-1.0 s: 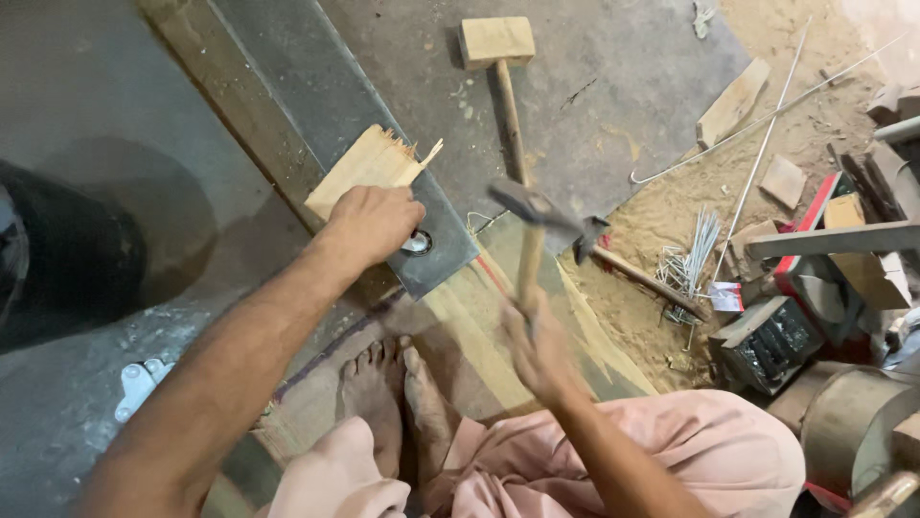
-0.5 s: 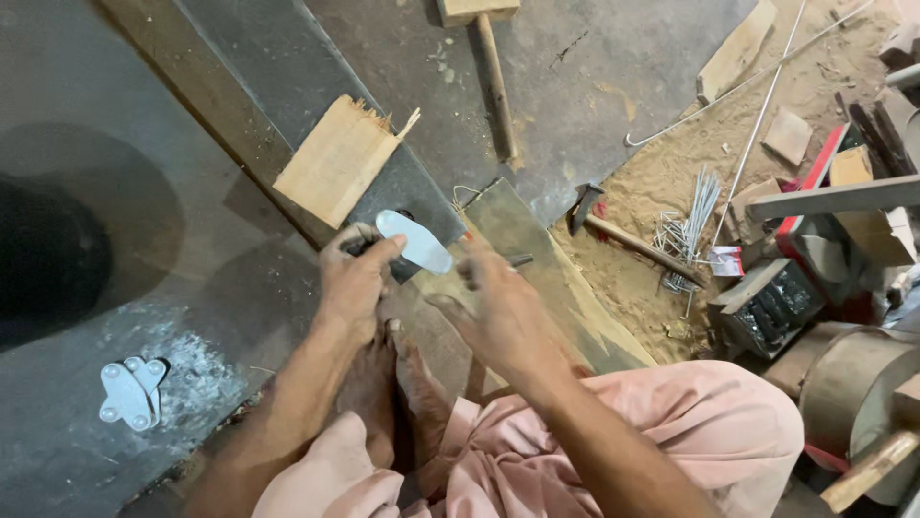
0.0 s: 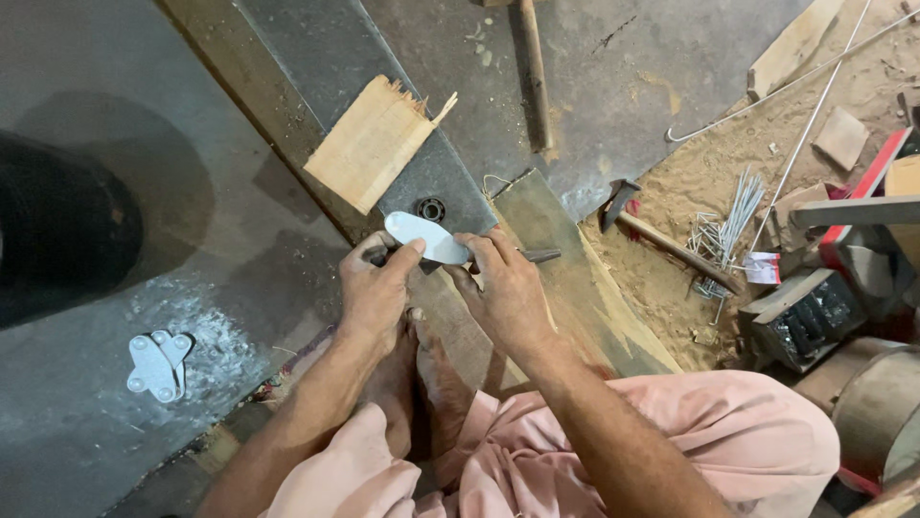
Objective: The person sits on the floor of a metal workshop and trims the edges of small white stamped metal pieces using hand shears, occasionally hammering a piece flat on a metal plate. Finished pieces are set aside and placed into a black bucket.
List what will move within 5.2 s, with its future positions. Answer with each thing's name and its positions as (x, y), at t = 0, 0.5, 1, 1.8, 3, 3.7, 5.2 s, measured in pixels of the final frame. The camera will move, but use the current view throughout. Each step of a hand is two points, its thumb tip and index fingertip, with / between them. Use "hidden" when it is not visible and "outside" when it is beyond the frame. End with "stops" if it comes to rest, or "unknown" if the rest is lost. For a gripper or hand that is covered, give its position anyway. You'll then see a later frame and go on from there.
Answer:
cross-peen hammer with light wooden handle: (543, 288) (543, 288) (543, 288) (543, 288) (543, 288) (607, 305) (500, 255)
dark cylindrical metal punch: (374, 255) (371, 238) (404, 209) (280, 151) (418, 190) (431, 190) (417, 204)
white oval stamped metal piece: (427, 237) (409, 217) (422, 172) (403, 187) (406, 207) stops
left hand: (418, 240)/(412, 245) (402, 224)/(393, 219) (414, 195)/(410, 182) (295, 147)/(294, 131) (427, 205)/(431, 187) (439, 203)/(438, 183) (441, 206)/(434, 182)
right hand: (449, 271)/(459, 237) (435, 227)/(431, 213) (445, 180)/(435, 168) (418, 187)/(420, 183) (515, 264)/(539, 253) (568, 303)/(583, 291) (545, 275)/(561, 277)

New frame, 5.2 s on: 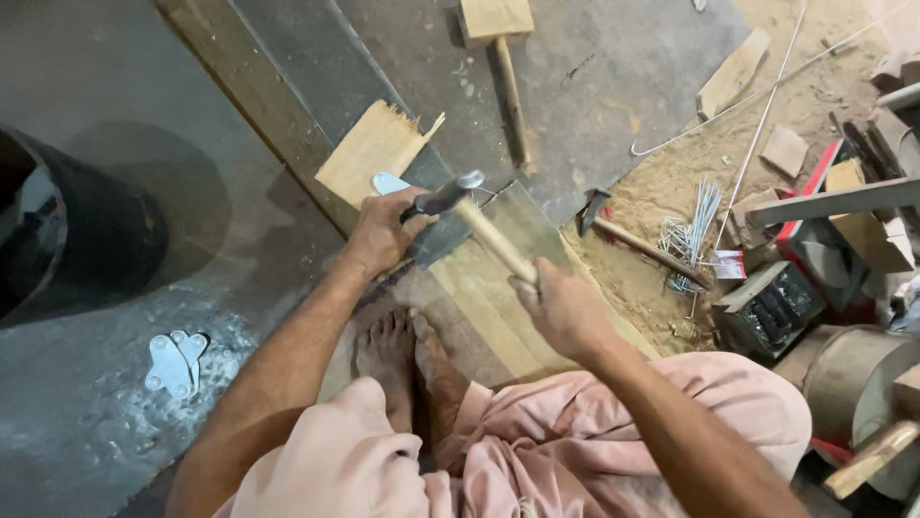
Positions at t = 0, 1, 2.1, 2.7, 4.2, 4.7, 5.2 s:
cross-peen hammer with light wooden handle: (484, 230) (512, 173) (468, 240) (468, 233) (538, 243) stops
dark cylindrical metal punch: (413, 216) (408, 198) (382, 187) (382, 188) (141, 359) (9, 317) (100, 317)
white oval stamped metal piece: (394, 187) (394, 187) (394, 187) (394, 187) (159, 370) (167, 363) (167, 363)
left hand: (434, 216)/(427, 196) (428, 206)/(427, 194) (386, 178)/(393, 173) (386, 184)/(392, 180) (151, 341)/(133, 340) (58, 288)/(29, 285) (112, 293)/(82, 299)
right hand: (529, 266)/(543, 270) (547, 264)/(558, 267) (504, 282)/(529, 281) (508, 284)/(531, 281) (569, 283)/(579, 268) (570, 253)/(570, 241) (277, 167)/(292, 151)

